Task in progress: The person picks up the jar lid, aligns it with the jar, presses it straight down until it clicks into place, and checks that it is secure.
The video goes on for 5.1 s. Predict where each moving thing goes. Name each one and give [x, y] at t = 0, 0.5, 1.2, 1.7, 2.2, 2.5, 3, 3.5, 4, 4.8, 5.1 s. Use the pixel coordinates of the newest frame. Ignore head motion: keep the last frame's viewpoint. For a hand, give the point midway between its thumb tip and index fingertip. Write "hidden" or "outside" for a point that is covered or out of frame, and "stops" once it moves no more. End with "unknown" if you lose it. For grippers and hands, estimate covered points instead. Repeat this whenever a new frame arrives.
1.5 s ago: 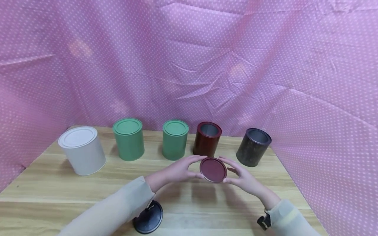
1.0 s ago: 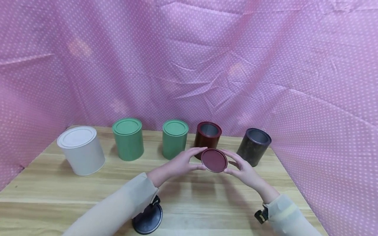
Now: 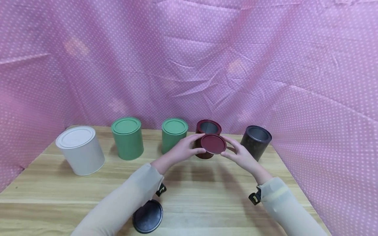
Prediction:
dark red jar lid: [213, 144] [213, 136] [210, 127] stops
left hand: [203, 141] [202, 135] [200, 125] [200, 121] [200, 122] [200, 121] [199, 121] stops
right hand: [217, 144] [217, 138] [215, 128] [215, 125] [215, 124] [215, 123] [213, 123] stops

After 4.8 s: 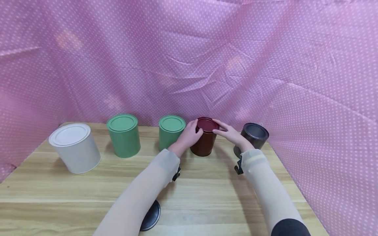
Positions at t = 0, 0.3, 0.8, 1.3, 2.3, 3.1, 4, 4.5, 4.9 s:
left hand: [196, 124] [196, 123] [197, 123] [197, 124] [197, 124] [201, 126] [184, 144] [169, 154] [155, 163]
right hand: [211, 125] [210, 124] [210, 124] [211, 125] [211, 125] [211, 126] [197, 147] [184, 163] [172, 176]

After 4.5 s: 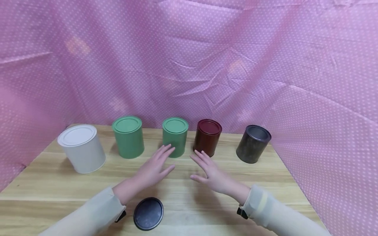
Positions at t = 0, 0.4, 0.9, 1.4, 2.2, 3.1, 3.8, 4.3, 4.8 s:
black jar lid: [148, 214] [148, 214] [148, 214] [148, 214] [148, 214] [155, 219] stops
left hand: [173, 156] [159, 165] [147, 182] [144, 196] [145, 211] stops
right hand: [188, 165] [177, 178] [163, 190] [155, 200] [159, 211] [158, 213] unknown

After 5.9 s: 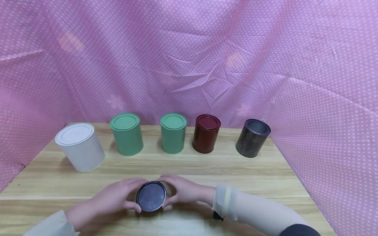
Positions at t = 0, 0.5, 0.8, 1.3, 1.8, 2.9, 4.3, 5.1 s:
black jar lid: [151, 197] [153, 186] [155, 178] [163, 167] [177, 158] [217, 141] [251, 128] [259, 124]
left hand: [144, 195] [145, 184] [147, 177] [152, 166] [166, 157] [206, 138] [239, 127] [250, 122]
right hand: [157, 193] [159, 183] [161, 176] [168, 165] [182, 157] [222, 140] [257, 128] [265, 124]

